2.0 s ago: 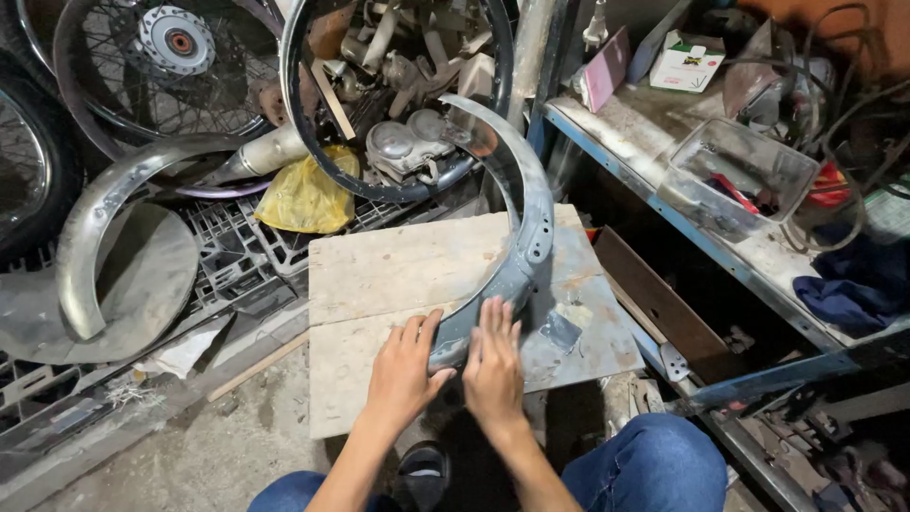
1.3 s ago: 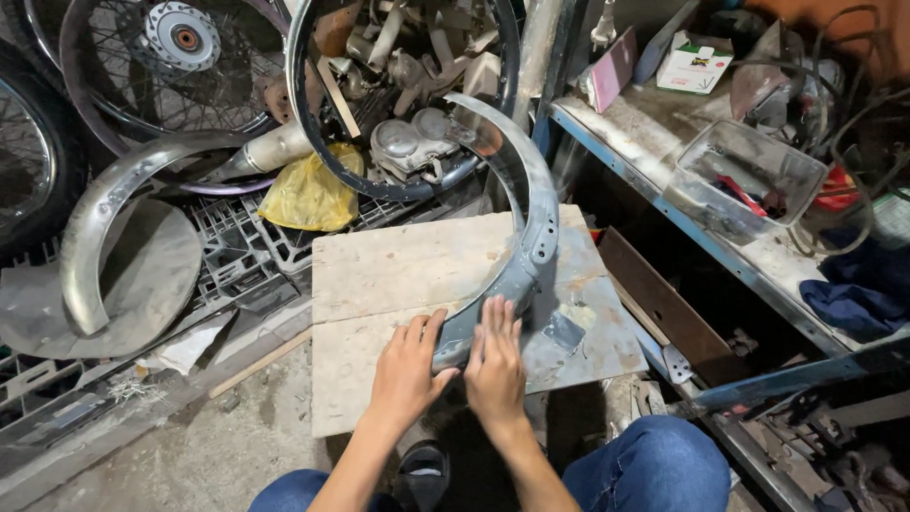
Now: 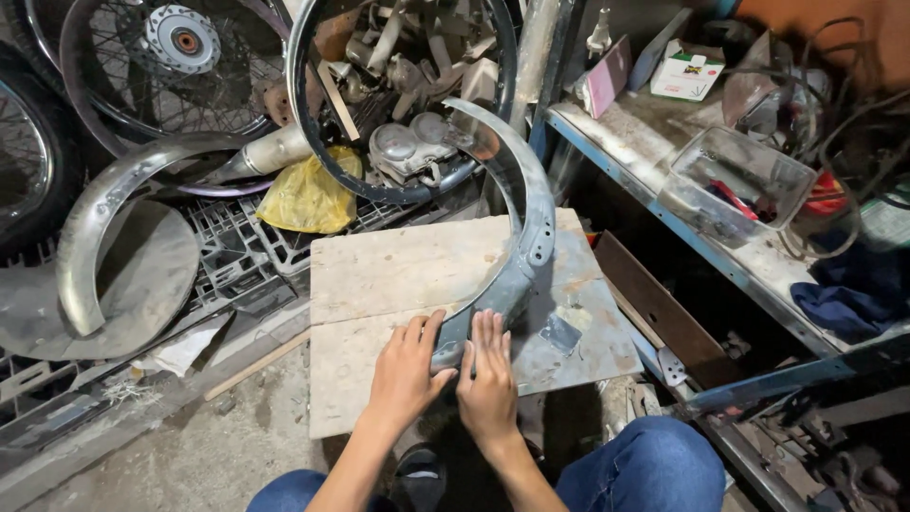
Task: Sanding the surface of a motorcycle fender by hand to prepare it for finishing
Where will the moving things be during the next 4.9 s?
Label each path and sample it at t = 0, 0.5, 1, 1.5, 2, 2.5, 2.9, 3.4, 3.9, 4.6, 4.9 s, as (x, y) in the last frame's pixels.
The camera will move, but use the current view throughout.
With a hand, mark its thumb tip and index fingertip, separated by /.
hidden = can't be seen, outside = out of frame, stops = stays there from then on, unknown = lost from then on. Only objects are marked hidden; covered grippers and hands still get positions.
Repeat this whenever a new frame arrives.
right hand: (467, 348)/(479, 315) (488, 290)/(500, 266) (485, 295)/(496, 268) (465, 350)/(478, 317) (483, 306)/(495, 279) (492, 303)/(506, 278) (465, 354)/(482, 320) (489, 311)/(505, 284) (490, 316)/(501, 289) (490, 312)/(506, 285) (479, 334)/(492, 303)

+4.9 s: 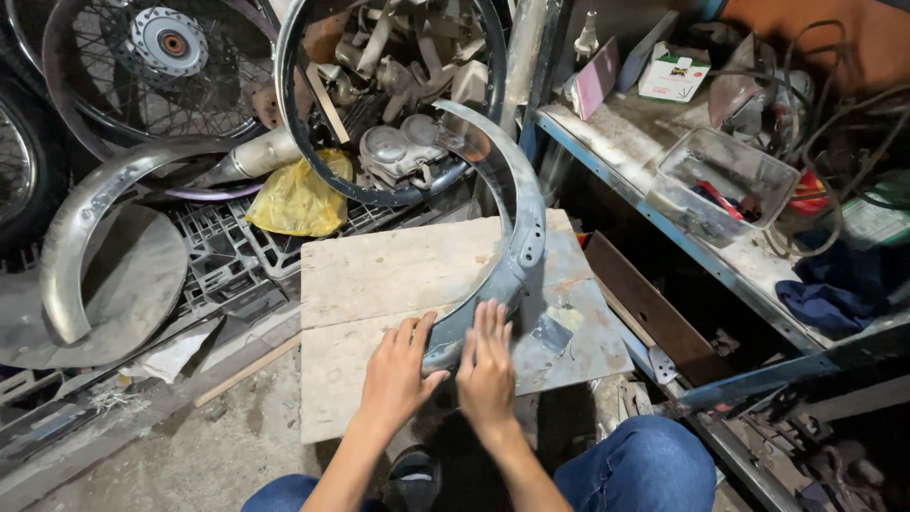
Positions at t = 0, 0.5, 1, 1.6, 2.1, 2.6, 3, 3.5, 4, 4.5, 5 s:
left hand: (444, 375)/(431, 313) (445, 375)/(432, 315) (444, 376)/(432, 314) (444, 376)/(433, 314) (445, 374)/(432, 319) (446, 373)/(430, 326) (448, 371)/(432, 334) (448, 370)/(428, 331) (446, 369)/(430, 329) (449, 372)/(437, 336) (463, 365)/(443, 331)
right hand: (469, 334)/(482, 303) (485, 295)/(500, 272) (471, 327)/(485, 297) (462, 347)/(471, 314) (463, 331)/(475, 300) (479, 300)/(491, 275) (465, 345)/(475, 311) (470, 333)/(484, 303) (463, 350)/(475, 315) (468, 350)/(479, 318) (480, 330)/(488, 299)

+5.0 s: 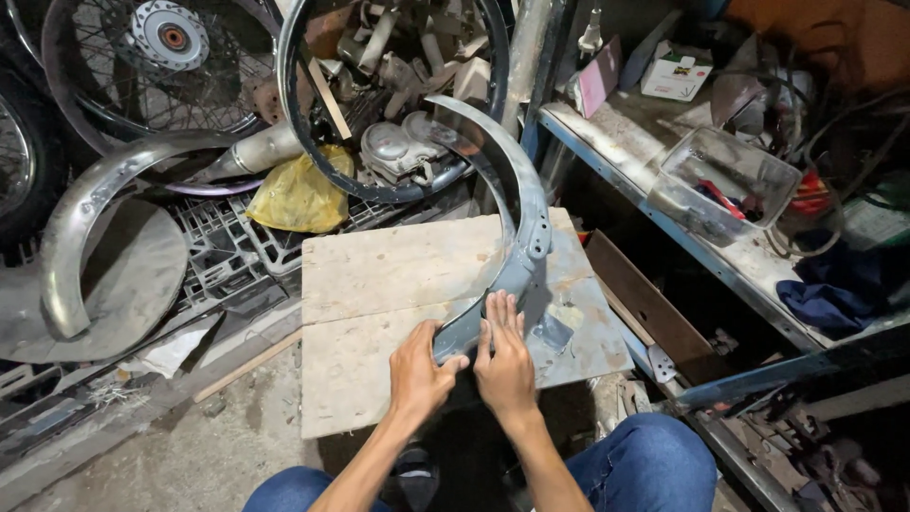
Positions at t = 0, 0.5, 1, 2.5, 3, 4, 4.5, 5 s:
left hand: (464, 362)/(445, 328) (455, 371)/(440, 329) (454, 376)/(432, 333) (436, 379)/(432, 349) (438, 379)/(432, 348) (425, 393)/(418, 375) (430, 380)/(413, 380) (419, 382)/(413, 377)
right hand: (482, 327)/(491, 296) (481, 328)/(495, 298) (503, 290)/(516, 268) (479, 312)/(493, 284) (491, 310)/(504, 283) (451, 360)/(456, 326) (487, 331)/(490, 300) (455, 364)/(447, 333)

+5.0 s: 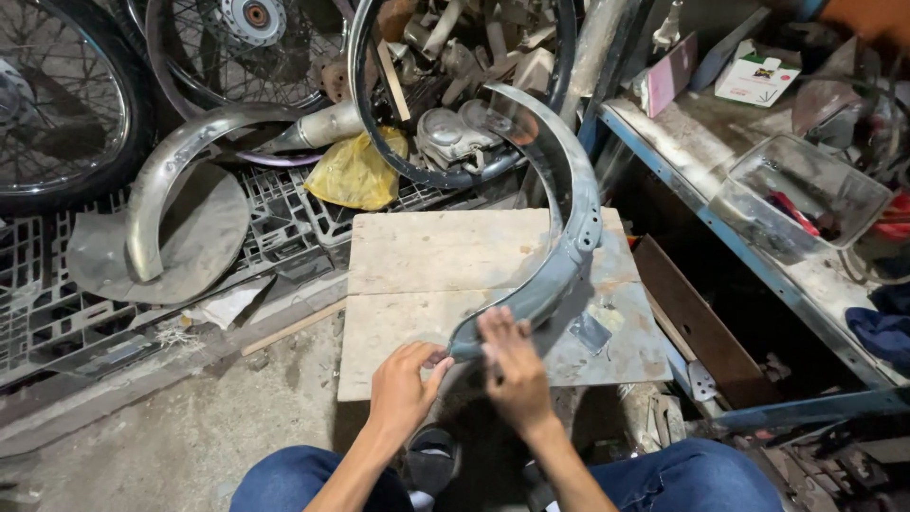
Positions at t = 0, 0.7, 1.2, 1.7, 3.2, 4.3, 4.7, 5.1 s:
right hand: (488, 349)/(484, 318) (504, 333)/(506, 302) (469, 360)/(461, 332) (465, 358)/(466, 326) (503, 346)/(491, 314) (473, 365)/(477, 331) (534, 320)/(547, 290) (466, 369)/(473, 335)

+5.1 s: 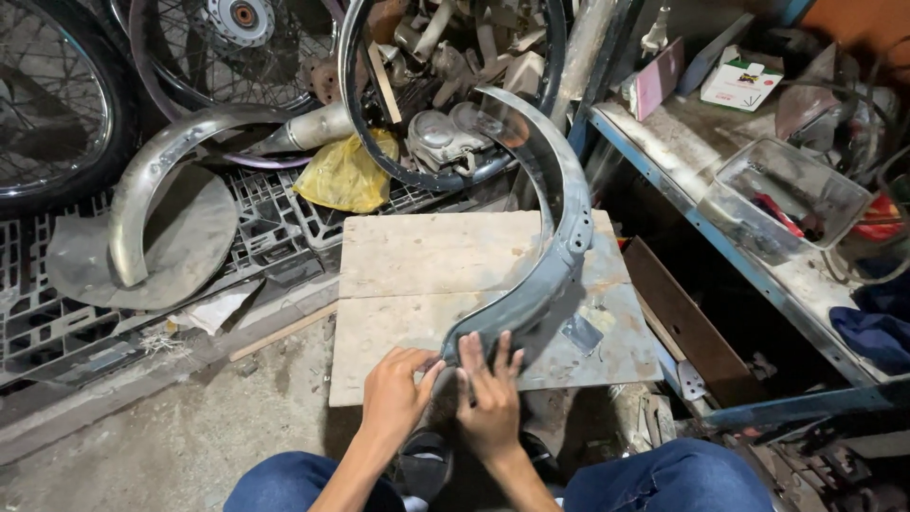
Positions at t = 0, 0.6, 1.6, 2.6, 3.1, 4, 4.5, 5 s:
right hand: (458, 373)/(465, 339) (447, 381)/(453, 348) (517, 321)/(535, 293) (455, 374)/(465, 339) (507, 327)/(521, 297) (462, 377)/(471, 344) (484, 359)/(498, 323) (514, 316)/(528, 289)

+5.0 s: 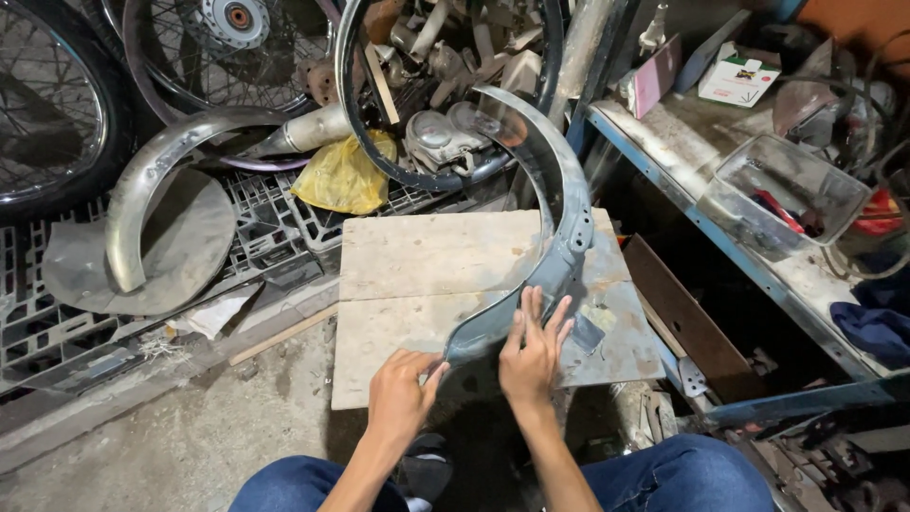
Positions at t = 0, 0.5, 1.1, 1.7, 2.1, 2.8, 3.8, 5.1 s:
small dark piece of sandpaper: hidden hidden hidden (462, 342) (503, 307) hidden hidden (507, 347)
right hand: (515, 317)/(528, 289) (500, 327)/(506, 295) (472, 351)/(479, 318) (460, 364)/(469, 329) (499, 329)/(509, 299) (510, 327)/(516, 296) (494, 367)/(474, 345) (501, 334)/(497, 320)

